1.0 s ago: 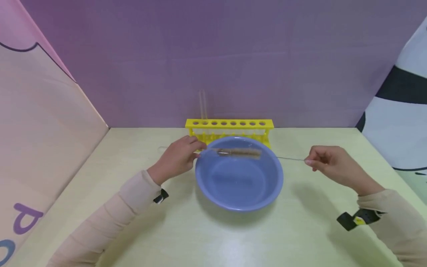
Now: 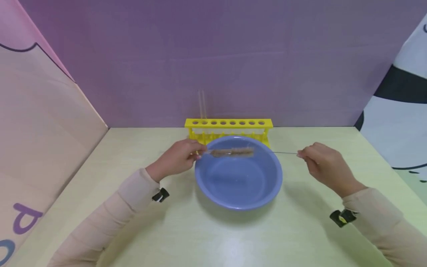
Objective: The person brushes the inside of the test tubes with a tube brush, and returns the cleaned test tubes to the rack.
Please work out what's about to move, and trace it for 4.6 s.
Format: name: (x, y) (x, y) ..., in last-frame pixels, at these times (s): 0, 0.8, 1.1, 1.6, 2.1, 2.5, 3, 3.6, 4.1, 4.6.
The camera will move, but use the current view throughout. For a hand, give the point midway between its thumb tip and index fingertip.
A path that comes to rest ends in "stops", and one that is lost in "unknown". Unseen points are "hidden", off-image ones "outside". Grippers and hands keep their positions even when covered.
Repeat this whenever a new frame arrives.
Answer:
wire tube brush with brown bristles: (258, 152) (255, 157) (254, 157) (249, 156) (244, 156) (242, 156) (239, 156) (234, 158) (228, 157) (220, 157)
left hand: (204, 154) (207, 160) (207, 160) (208, 159) (209, 160) (211, 159) (211, 158) stops
right hand: (302, 157) (304, 155) (303, 155) (297, 156) (290, 161) (289, 161) (285, 161) (279, 164) (271, 164) (264, 164)

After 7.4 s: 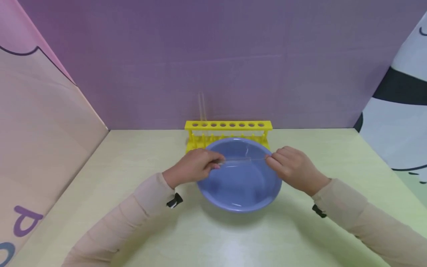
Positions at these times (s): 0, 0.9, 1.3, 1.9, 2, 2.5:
wire tube brush with brown bristles: (225, 161) (231, 162) (234, 162) (234, 160) (232, 160) (229, 159)
right hand: (271, 160) (281, 160) (280, 160) (279, 162) (278, 160) (272, 159)

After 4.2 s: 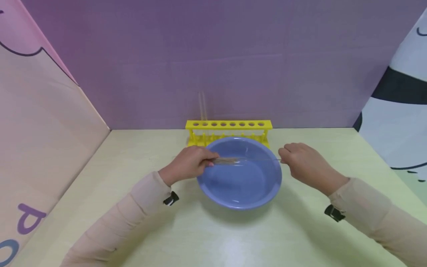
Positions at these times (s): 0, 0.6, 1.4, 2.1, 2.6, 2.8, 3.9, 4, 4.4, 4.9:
clear glass test tube: (206, 160) (206, 161) (206, 160) (206, 158) (205, 158) (204, 157) (198, 157) stops
wire tube brush with brown bristles: (240, 160) (245, 161) (248, 162) (253, 162) (256, 163) (257, 163) (264, 157) (264, 158) (266, 159) (271, 160)
left hand: (217, 161) (217, 162) (213, 162) (210, 160) (209, 160) (209, 159) (202, 158) (202, 159) (203, 161) (202, 163)
right hand: (285, 162) (290, 163) (293, 165) (298, 167) (301, 168) (303, 167) (307, 159) (310, 161) (313, 160) (318, 160)

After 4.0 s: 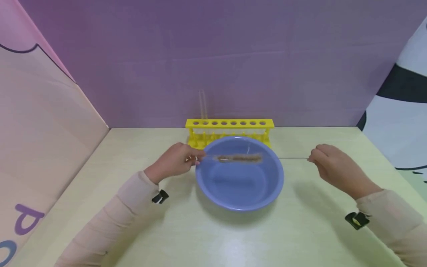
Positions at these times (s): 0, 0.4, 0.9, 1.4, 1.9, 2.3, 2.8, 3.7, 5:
wire tube brush with brown bristles: (266, 158) (268, 159) (273, 160) (285, 155) (284, 157) (282, 159) (277, 161) (272, 160) (263, 162)
right hand: (313, 161) (317, 161) (322, 160) (338, 158) (339, 158) (335, 161) (328, 160) (321, 167) (312, 170)

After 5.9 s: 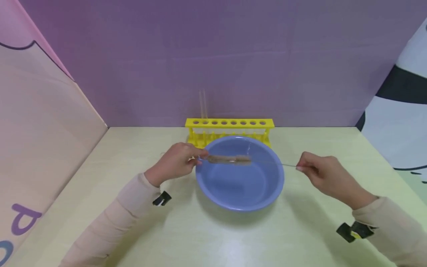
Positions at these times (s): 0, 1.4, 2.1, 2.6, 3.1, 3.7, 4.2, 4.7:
wire tube brush with brown bristles: (255, 162) (249, 160) (245, 161) (242, 162) (240, 162) (237, 161) (235, 161) (232, 162)
left hand: (206, 159) (209, 160) (211, 161) (212, 161) stops
right hand: (299, 172) (299, 164) (292, 163) (287, 168) (284, 169) (279, 169) (277, 170) (275, 172)

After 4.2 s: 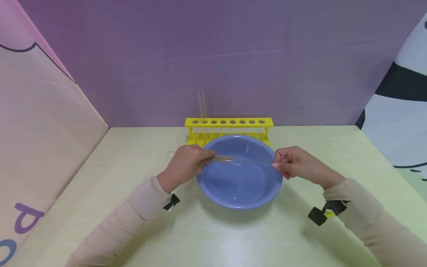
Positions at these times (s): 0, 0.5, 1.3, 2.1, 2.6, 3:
wire tube brush with brown bristles: (234, 160) (231, 161) (224, 161) (219, 161) stops
left hand: (213, 159) (214, 159) (215, 160) (216, 161) (220, 161) (224, 166)
right hand: (276, 169) (274, 171) (266, 171) (262, 168) (261, 166) (265, 165)

